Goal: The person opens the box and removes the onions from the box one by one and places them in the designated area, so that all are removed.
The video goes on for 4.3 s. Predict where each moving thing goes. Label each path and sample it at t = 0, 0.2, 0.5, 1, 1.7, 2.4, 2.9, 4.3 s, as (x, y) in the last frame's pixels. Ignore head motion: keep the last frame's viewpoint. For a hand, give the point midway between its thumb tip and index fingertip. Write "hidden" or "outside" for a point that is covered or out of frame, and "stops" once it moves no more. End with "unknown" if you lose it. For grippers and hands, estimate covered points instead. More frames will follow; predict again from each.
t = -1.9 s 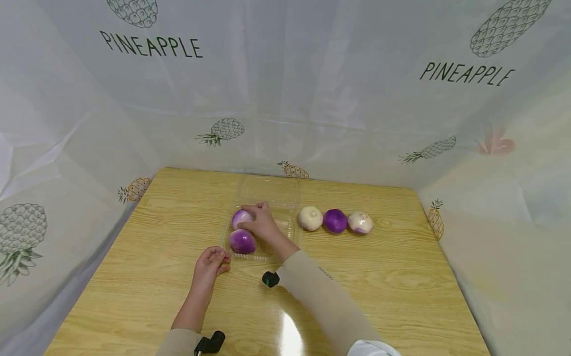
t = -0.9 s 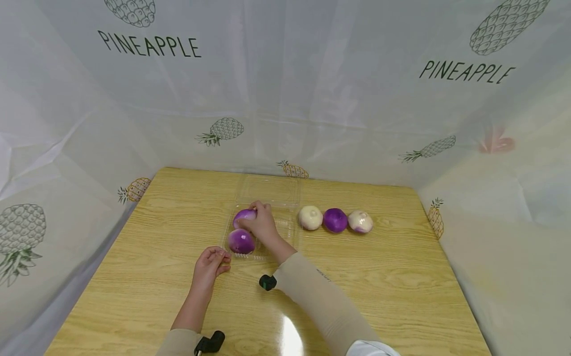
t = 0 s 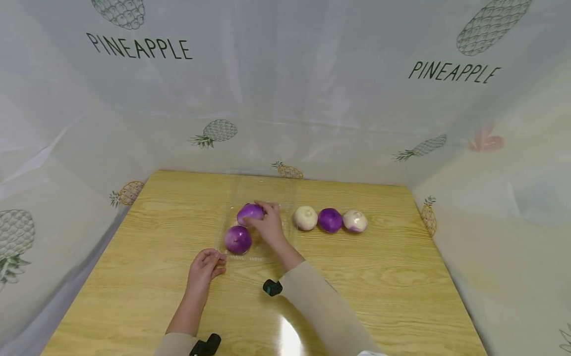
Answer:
purple onion with a pale patch: (251, 215) (254, 214) (259, 213) (276, 214) (302, 214) (325, 215) (339, 217) (365, 217)
right hand: (248, 211) (252, 211) (258, 213) (278, 213) (306, 214) (326, 213) (342, 215) (370, 218)

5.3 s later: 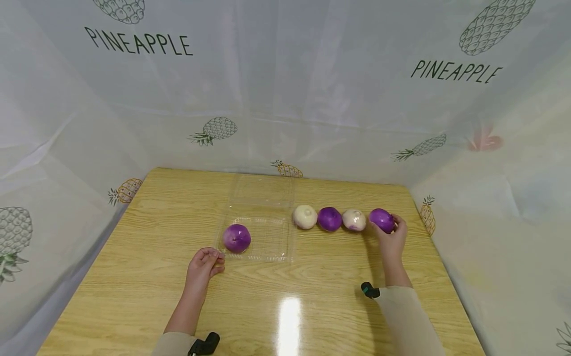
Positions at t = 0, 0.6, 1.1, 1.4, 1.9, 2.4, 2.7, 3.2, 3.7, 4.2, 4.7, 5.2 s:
right hand: (387, 220) (387, 223) (386, 224) (386, 226) (385, 225) (385, 223) (384, 225) (386, 226) (391, 222) (368, 216) (332, 217) (300, 227)

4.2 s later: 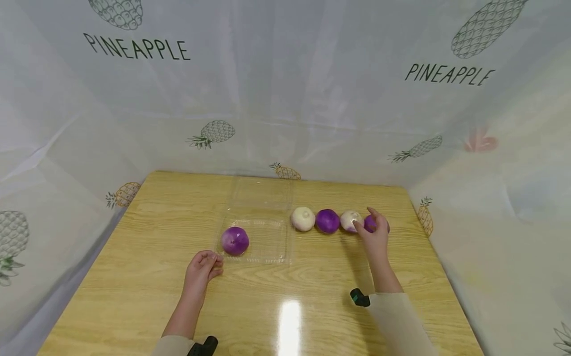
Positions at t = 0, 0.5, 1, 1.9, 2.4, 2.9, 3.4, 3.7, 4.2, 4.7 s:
right hand: (365, 217) (330, 219) (298, 228) (259, 238) (240, 242) (228, 242) (227, 239) (228, 243) (226, 246) (235, 240)

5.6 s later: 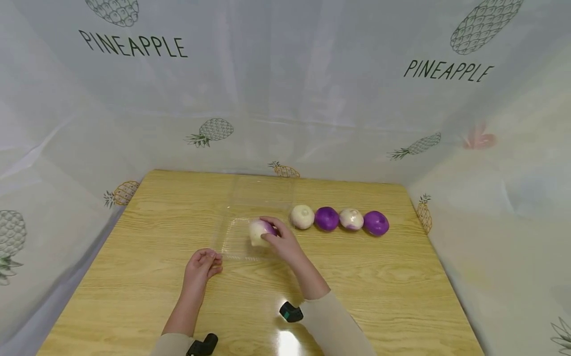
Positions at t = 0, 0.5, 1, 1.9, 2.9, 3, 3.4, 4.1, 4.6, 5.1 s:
half purple, half white onion: (262, 232) (280, 237) (302, 238) (338, 237) (364, 239) (367, 240) (377, 244) (397, 241) (405, 237) (407, 231)
right hand: (261, 229) (280, 233) (304, 236) (344, 234) (365, 238) (367, 239) (381, 243) (404, 241) (414, 237) (417, 232)

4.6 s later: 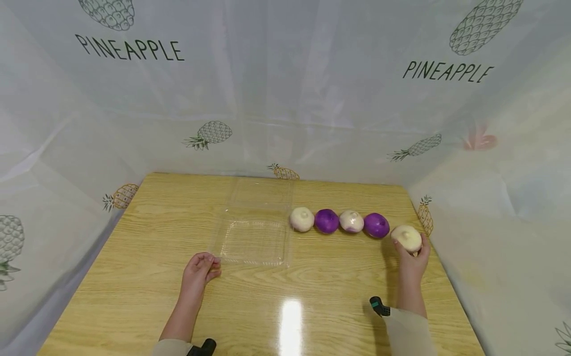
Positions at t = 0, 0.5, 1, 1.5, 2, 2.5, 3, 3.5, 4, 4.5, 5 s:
half purple, half white onion: (406, 239) (407, 233) (407, 229) (407, 228) (407, 229) (404, 228) stops
right hand: (415, 239) (418, 234) (417, 230) (419, 230) (416, 232) (414, 230) (414, 230) (413, 230) stops

